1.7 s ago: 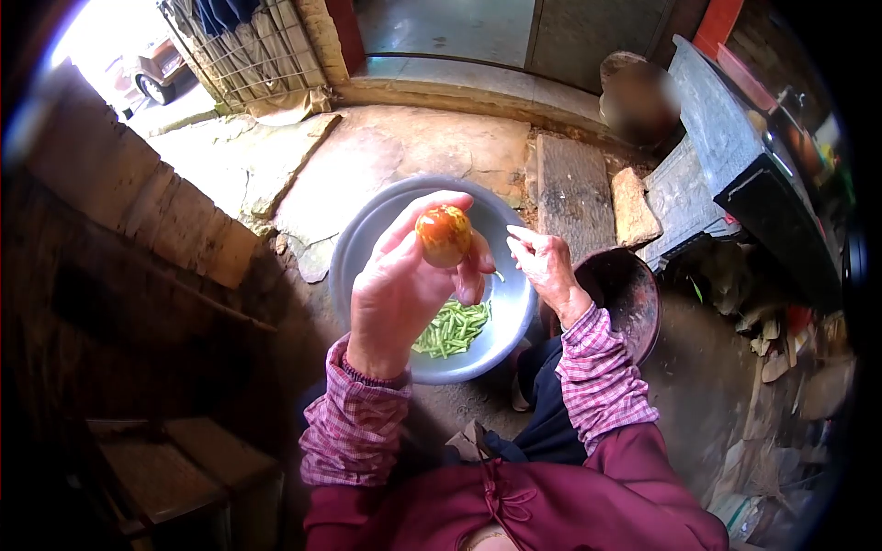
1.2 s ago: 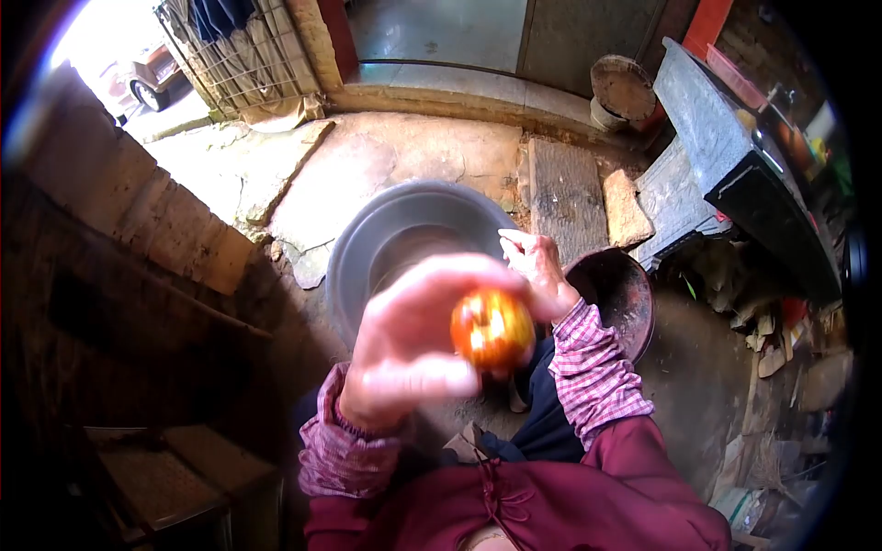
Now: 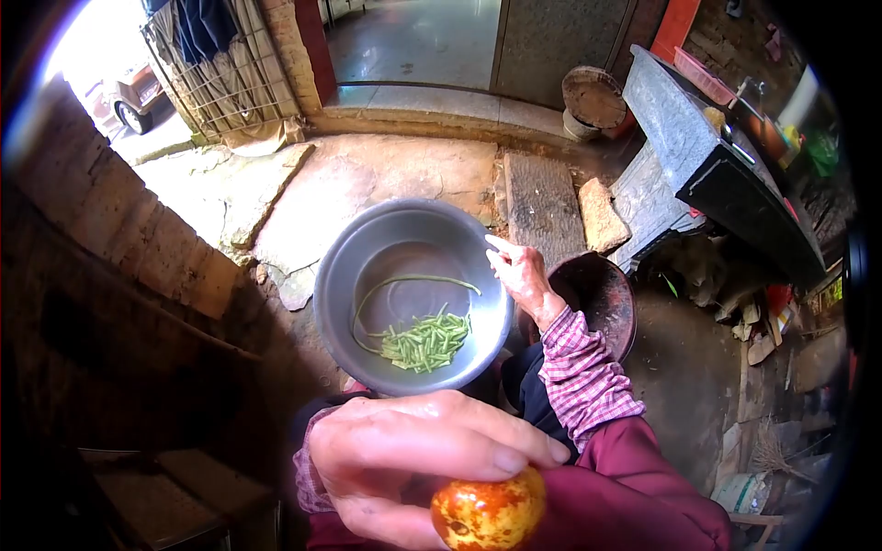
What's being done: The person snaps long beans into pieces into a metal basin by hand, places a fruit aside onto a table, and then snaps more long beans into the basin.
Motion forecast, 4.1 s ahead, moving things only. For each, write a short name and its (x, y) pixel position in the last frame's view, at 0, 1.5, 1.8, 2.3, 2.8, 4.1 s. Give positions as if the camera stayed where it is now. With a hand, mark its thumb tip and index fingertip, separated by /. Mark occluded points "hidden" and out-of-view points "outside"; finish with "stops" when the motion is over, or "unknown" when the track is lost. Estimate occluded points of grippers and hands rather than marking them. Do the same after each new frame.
small red-yellow fruit: (488, 508) (484, 259) (499, 298) (498, 319) (575, 504) (563, 525)
left hand: (443, 536)/(482, 456) (486, 289)/(487, 220) (505, 347)/(492, 240) (491, 373)/(503, 252) (505, 526)/(555, 473) (530, 547)/(544, 536)

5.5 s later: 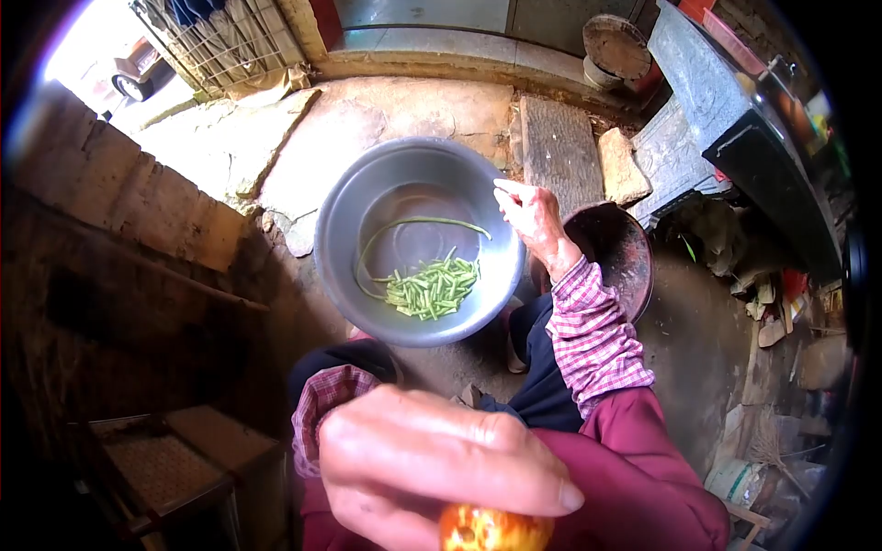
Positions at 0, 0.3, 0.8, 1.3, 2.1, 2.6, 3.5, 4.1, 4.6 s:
small red-yellow fruit: (493, 530) (488, 255) (508, 394) hidden hidden hidden hidden (439, 395) (436, 344)
left hand: (440, 548)/(533, 488) (466, 279)/(496, 203) (456, 415)/(556, 308) outside/(530, 547) outside outside outside (346, 426)/(480, 347) (382, 347)/(457, 283)

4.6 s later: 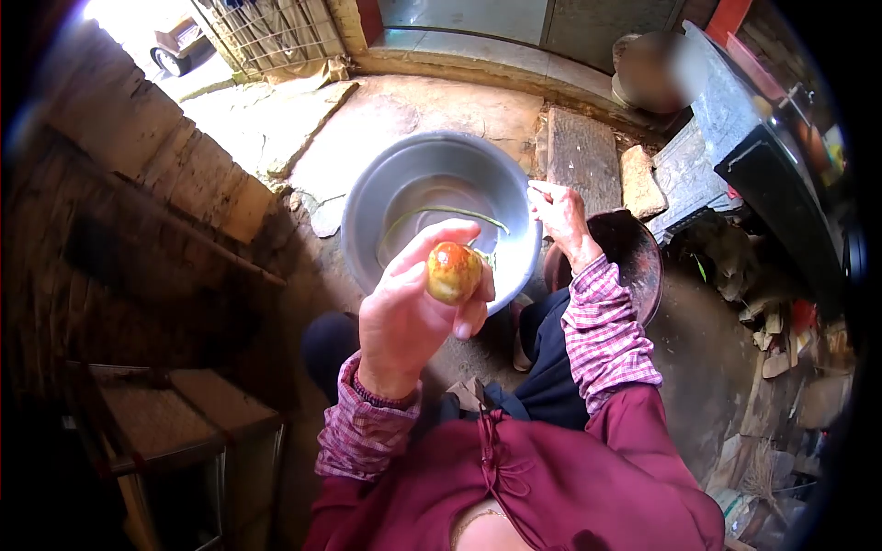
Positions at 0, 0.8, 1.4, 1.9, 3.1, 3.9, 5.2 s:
small red-yellow fruit: (453, 273) outside hidden hidden outside (493, 347) (491, 315)
left hand: (408, 265)/(476, 226) outside outside outside outside (477, 351)/(489, 316) (501, 336)/(495, 300)
right hand: (530, 192)/(528, 188) (599, 260)/(599, 247) (578, 256)/(578, 247) (579, 254)/(580, 241) (568, 266)/(567, 247) (506, 371)/(506, 330) (501, 337)/(503, 300)

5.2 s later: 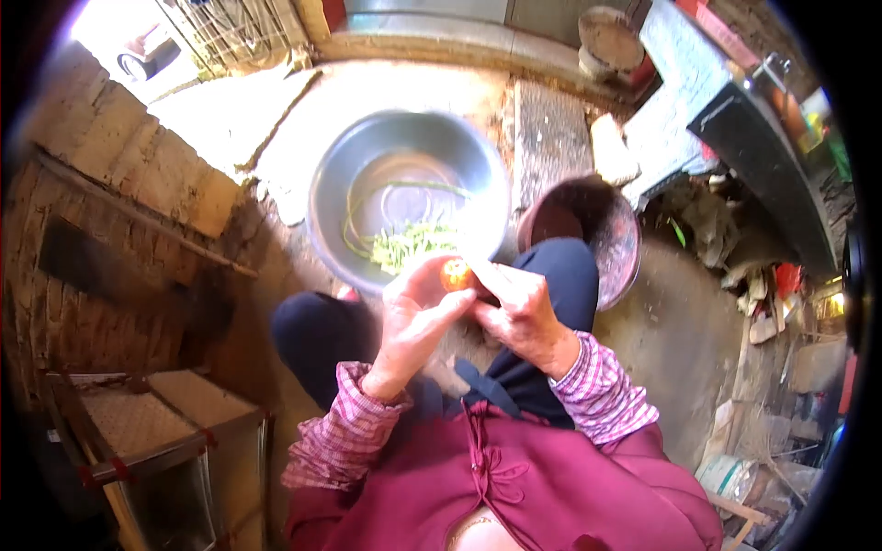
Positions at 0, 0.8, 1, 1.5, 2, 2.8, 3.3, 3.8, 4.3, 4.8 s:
small red-yellow fruit: (456, 274) (382, 234) (364, 224) (361, 165) (383, 121) (142, 343) (113, 514) (108, 501) (105, 504) hidden
left hand: (468, 296)/(459, 257) (361, 246)/(357, 215) (363, 231)/(357, 211) (366, 174)/(358, 150) (394, 126)/(385, 105) (147, 337)/(126, 331) (111, 509)/(107, 517) (108, 496)/(103, 505) (110, 510)/(104, 516) (286, 244)/(292, 225)
right hand: (469, 298)/(467, 256) (423, 173)/(426, 159) (425, 171)/(428, 159) (422, 146)/(420, 144) (425, 114)/(414, 126) (421, 119)/(409, 119) (428, 138)/(421, 139) (457, 138)/(449, 139) (455, 139)/(448, 140) (440, 126)/(431, 131)

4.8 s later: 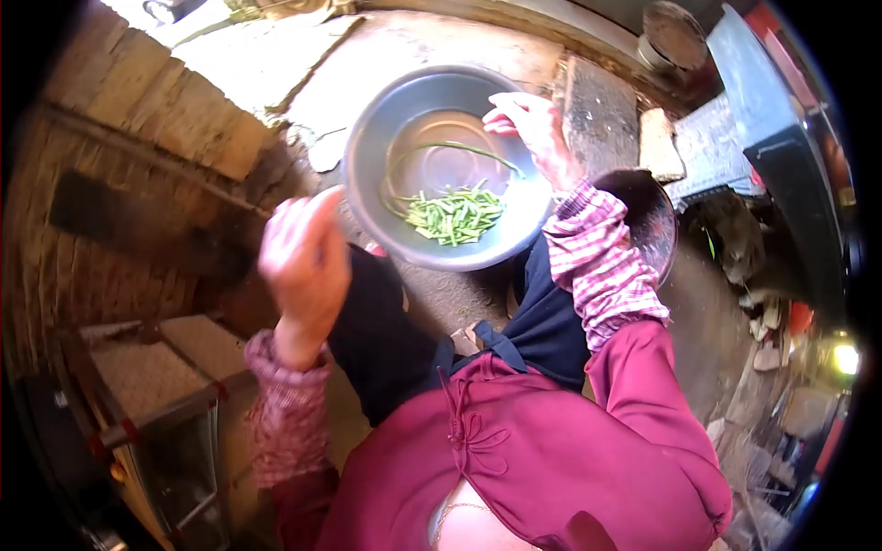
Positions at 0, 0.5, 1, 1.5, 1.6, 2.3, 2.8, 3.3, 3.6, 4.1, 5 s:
long green bean: (423, 146) (440, 138) (457, 120) (423, 82) (419, 87) (394, 85) (408, 79) (407, 81) (406, 85) (430, 96) (388, 100)
left hand: (327, 216)/(336, 196) (468, 157)/(470, 152) (455, 136)/(460, 127) (408, 100)/(409, 94) (404, 105)/(405, 101) (383, 101)/(385, 95) (395, 98)/(399, 85) (394, 95)/(403, 77) (392, 99)/(401, 84) (421, 115)/(425, 111) (377, 115)/(382, 112)
right hand: (501, 99)/(490, 102) (524, 74)/(514, 75) (536, 68)/(525, 67) (518, 68)/(506, 72) (511, 73)/(501, 78) (464, 98)/(452, 115) (473, 93)/(449, 116) (455, 119)/(434, 134) (442, 128)/(426, 141) (491, 85)/(470, 94) (534, 88)/(524, 84)

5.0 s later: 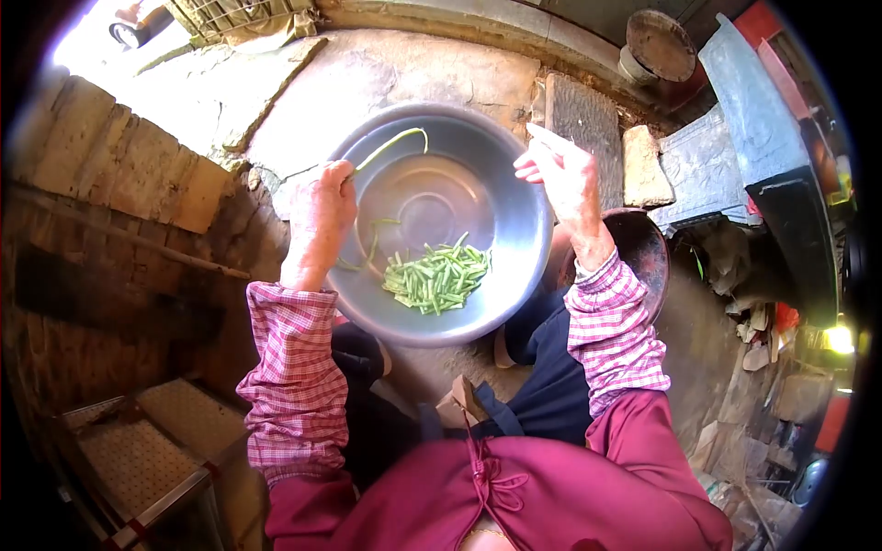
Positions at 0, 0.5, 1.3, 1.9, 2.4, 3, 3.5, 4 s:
long green bean: (356, 169) (396, 176) (410, 181) (438, 211) (413, 235) (384, 234) (392, 252) (380, 247)
left hand: (343, 184)/(348, 178) (381, 183)/(383, 183) (384, 194)/(399, 179) (450, 205)/(451, 206) (437, 187)/(441, 192) (360, 145)/(371, 152) (377, 171)/(388, 176) (367, 172)/(380, 176)
right hand: (537, 143)/(523, 136) (484, 163)/(467, 165) (477, 169)/(464, 163) (472, 181)/(465, 168) (456, 202)/(450, 194) (673, 231)/(667, 214) (656, 261)/(651, 251) (660, 235)/(653, 225)

